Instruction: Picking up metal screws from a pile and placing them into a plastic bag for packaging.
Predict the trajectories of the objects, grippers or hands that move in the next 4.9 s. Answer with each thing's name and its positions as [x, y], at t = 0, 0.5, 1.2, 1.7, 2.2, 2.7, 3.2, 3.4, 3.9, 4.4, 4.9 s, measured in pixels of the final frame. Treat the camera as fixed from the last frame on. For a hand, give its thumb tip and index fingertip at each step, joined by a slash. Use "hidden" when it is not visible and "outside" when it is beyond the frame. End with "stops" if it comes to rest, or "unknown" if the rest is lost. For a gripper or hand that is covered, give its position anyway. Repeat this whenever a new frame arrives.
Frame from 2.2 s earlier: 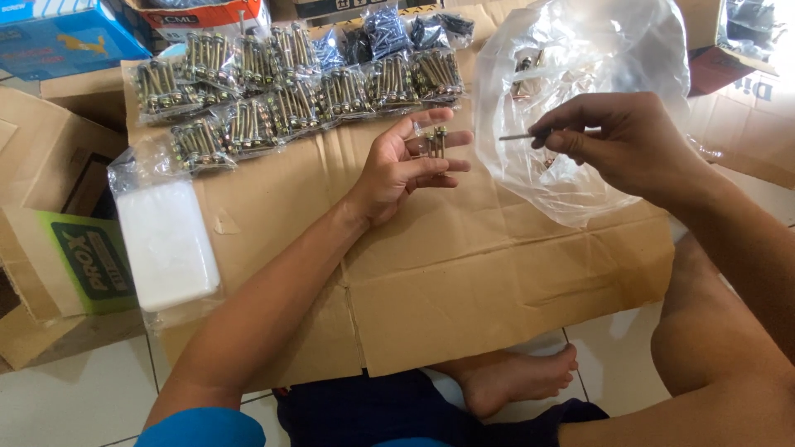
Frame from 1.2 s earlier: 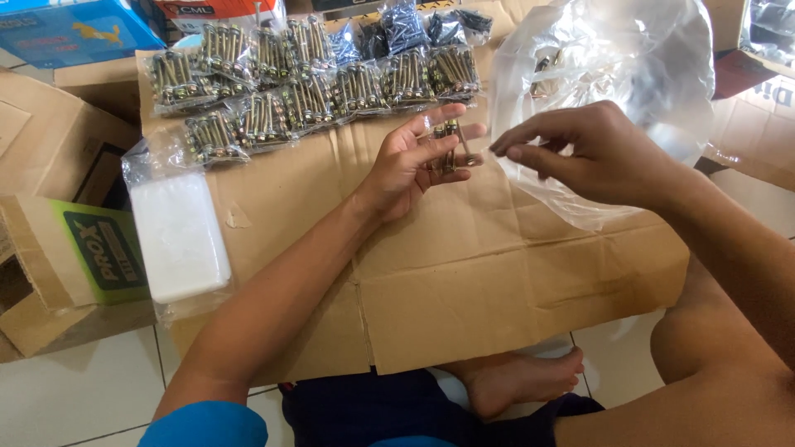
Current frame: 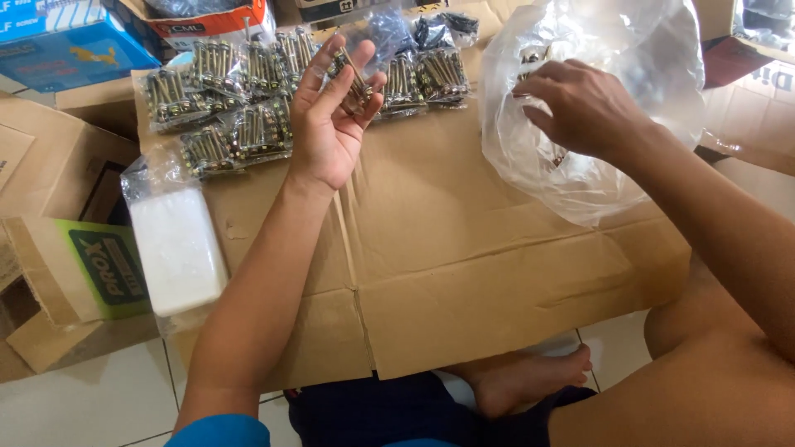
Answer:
small clear bag of screws: [353, 77] [354, 79] [392, 104] [436, 146] [435, 148] [436, 150] [438, 153] [438, 152] [444, 155] [433, 148] [438, 153]
brass-colored metal screw: hidden hidden [559, 105] [573, 104] [555, 127] [556, 134] [567, 85] [547, 125] [525, 145] [536, 119] [510, 144]
left hand: [346, 75]/[338, 39] [346, 76]/[340, 40] [390, 106]/[388, 68] [440, 148]/[446, 114] [440, 151]/[443, 115] [442, 154]/[445, 116] [446, 161]/[447, 118] [445, 159]/[446, 116] [453, 165]/[456, 124] [440, 153]/[443, 112] [446, 159]/[449, 116]
right hand: [527, 103]/[520, 92] [525, 96]/[534, 91] [566, 114]/[567, 101] [580, 116]/[557, 121] [575, 137]/[573, 112] [579, 141]/[584, 110] [570, 96]/[556, 77] [555, 137]/[553, 126] [538, 141]/[541, 133] [553, 109]/[555, 101] [528, 140]/[522, 135]

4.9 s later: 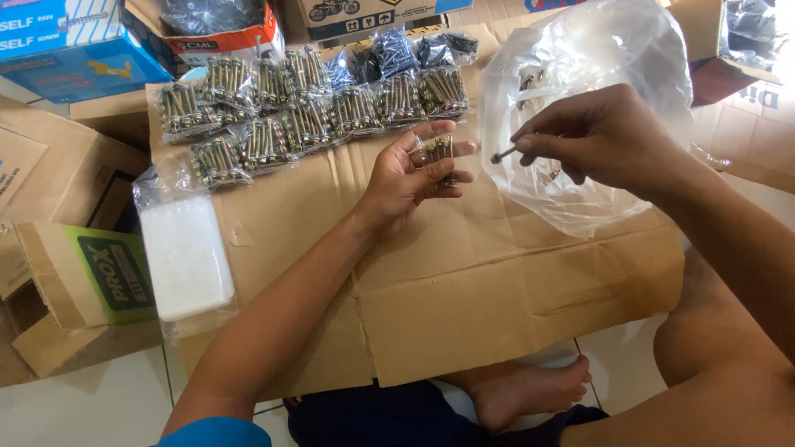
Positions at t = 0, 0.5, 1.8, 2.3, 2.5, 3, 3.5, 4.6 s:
small clear bag of screws: [440, 160] [438, 163] [447, 172] [432, 164] [394, 130] [393, 125] [401, 131] [434, 167]
brass-colored metal screw: [508, 151] [456, 145] hidden hidden hidden hidden hidden hidden
left hand: [447, 166]/[450, 126] [440, 160]/[451, 131] [451, 173]/[469, 145] [438, 156]/[450, 140] [390, 118]/[400, 92] [388, 115]/[397, 91] [400, 123]/[409, 98] [445, 163]/[457, 142]
right hand: [526, 148]/[520, 143] [508, 171]/[474, 154] [489, 171]/[470, 165] [550, 108]/[530, 78] [577, 95]/[555, 89] [553, 73]/[553, 58] [562, 84]/[584, 44] [570, 124]/[542, 78]

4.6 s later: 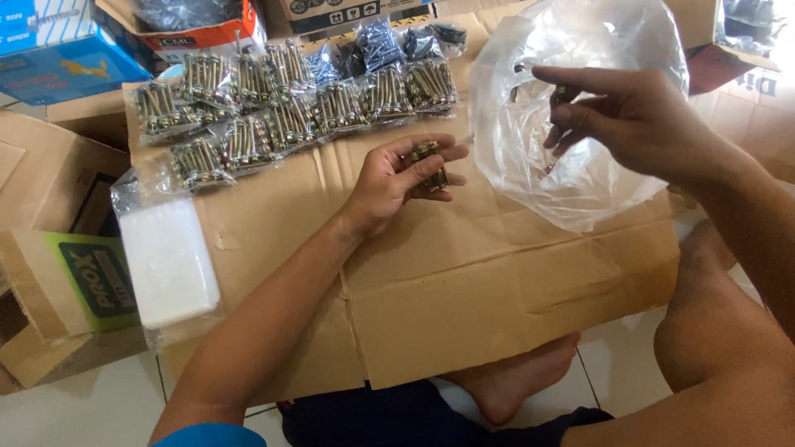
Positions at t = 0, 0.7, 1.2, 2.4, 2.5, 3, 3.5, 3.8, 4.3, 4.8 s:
small clear bag of screws: [427, 166] [432, 175] [429, 173] [427, 170] [426, 170] [430, 170] [429, 169] [430, 171] [393, 134] [345, 97]
brass-colored metal screw: [559, 97] [554, 130] [564, 100] [511, 134] [504, 152] [491, 144] [474, 147] [451, 168] hidden hidden
left hand: [438, 162]/[450, 140] [443, 172]/[456, 142] [434, 167]/[448, 145] [429, 161]/[444, 136] [431, 161]/[444, 135] [434, 158]/[445, 135] [436, 156]/[447, 138] [434, 158]/[447, 140] [389, 122]/[404, 95] [336, 82]/[345, 57]
right hand: [566, 119]/[536, 73] [565, 139]/[544, 133] [561, 117]/[567, 97] [527, 140]/[533, 118] [521, 154]/[519, 140] [517, 142]/[509, 127] [499, 169]/[489, 152] [500, 173]/[473, 160] [579, 60]/[577, 46] [537, 85]/[531, 62]

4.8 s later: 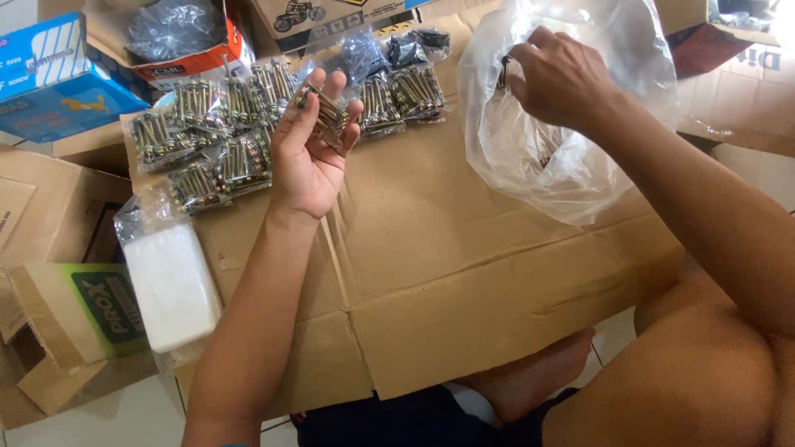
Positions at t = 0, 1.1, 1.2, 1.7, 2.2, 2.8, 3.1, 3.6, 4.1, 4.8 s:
small clear bag of screws: [324, 114] [364, 128] [370, 131] [378, 148] [401, 165] [405, 169] [404, 170] [406, 175] [411, 176] [404, 171]
brass-colored metal screw: [503, 73] [509, 85] [517, 78] [531, 82] [491, 129] [501, 121] [501, 119] [505, 145] [466, 147] [437, 149]
left hand: [314, 101]/[322, 76] [366, 135]/[366, 89] [345, 118]/[372, 89] [388, 151]/[388, 107] [406, 164]/[416, 131] [404, 164]/[416, 132] [403, 164]/[417, 134] [405, 168]/[420, 140] [415, 181]/[423, 136] [405, 164]/[418, 135]
right hand: [521, 84]/[513, 61] [515, 81]/[518, 75] [518, 79]/[515, 68] [537, 96]/[547, 76] [508, 135]/[504, 126] [512, 125]/[513, 115] [511, 126]/[512, 114] [506, 163]/[502, 148] [491, 145]/[468, 143] [514, 129]/[491, 118]

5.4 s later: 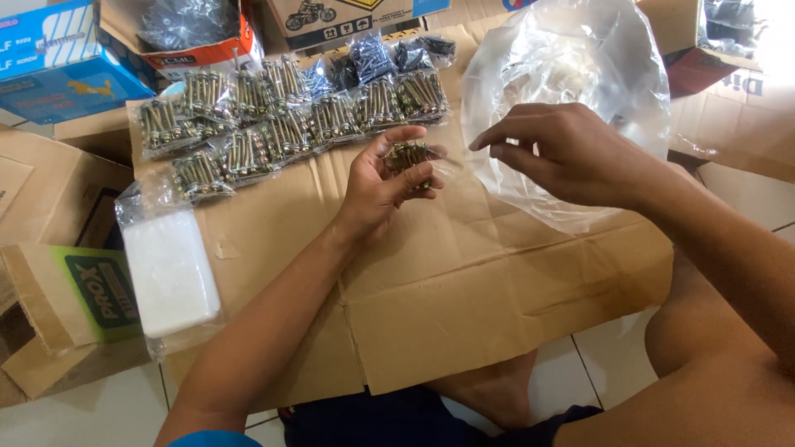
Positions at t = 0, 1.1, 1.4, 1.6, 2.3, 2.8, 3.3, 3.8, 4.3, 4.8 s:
small clear bag of screws: [410, 164] [427, 168] [424, 177] [423, 177] [422, 170] [420, 156] [427, 165] [423, 168] [416, 159] [410, 161]
brass-colored metal screw: hidden hidden hidden hidden hidden hidden hidden hidden [515, 90] [504, 106]
left hand: [424, 171]/[420, 133] [425, 177]/[436, 125] [429, 172]/[440, 148] [431, 172]/[442, 153] [427, 172]/[435, 140] [414, 176]/[430, 122] [424, 176]/[441, 132] [421, 176]/[435, 133] [424, 173]/[423, 122] [416, 170]/[414, 126]
right hand: [500, 154]/[483, 150] [494, 166]/[464, 180] [483, 179]/[451, 175] [479, 181]/[447, 173] [503, 147]/[478, 147] [536, 81]/[514, 68] [537, 67]/[557, 83] [524, 63]/[541, 88] [520, 93]/[524, 82] [535, 94]/[517, 76]

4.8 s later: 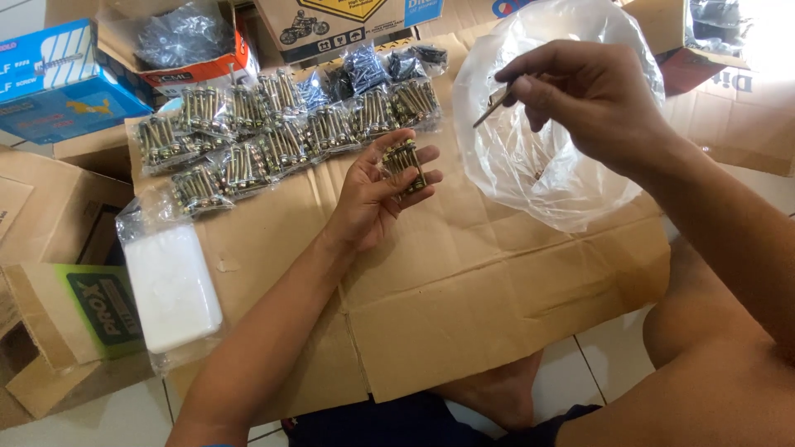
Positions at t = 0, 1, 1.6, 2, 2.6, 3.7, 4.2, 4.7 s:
small clear bag of screws: [404, 166] [409, 168] [409, 164] [409, 165] [393, 153] [415, 164] [420, 171] [409, 163]
brass-colored metal screw: [492, 109] [468, 141] [441, 136] [434, 157] hidden hidden hidden hidden
left hand: [409, 175]/[406, 132] [413, 171]/[417, 131] [413, 171]/[412, 128] [411, 170]/[414, 127] [393, 151]/[403, 114] [400, 160]/[423, 130] [431, 186]/[440, 149] [413, 172]/[421, 130]
right hand: [521, 96]/[503, 79] [487, 138]/[484, 125] [477, 152]/[452, 134] [477, 169]/[466, 150] [516, 85]/[509, 76] [512, 75]/[527, 86] [517, 74]/[529, 94] [515, 72]/[535, 96]

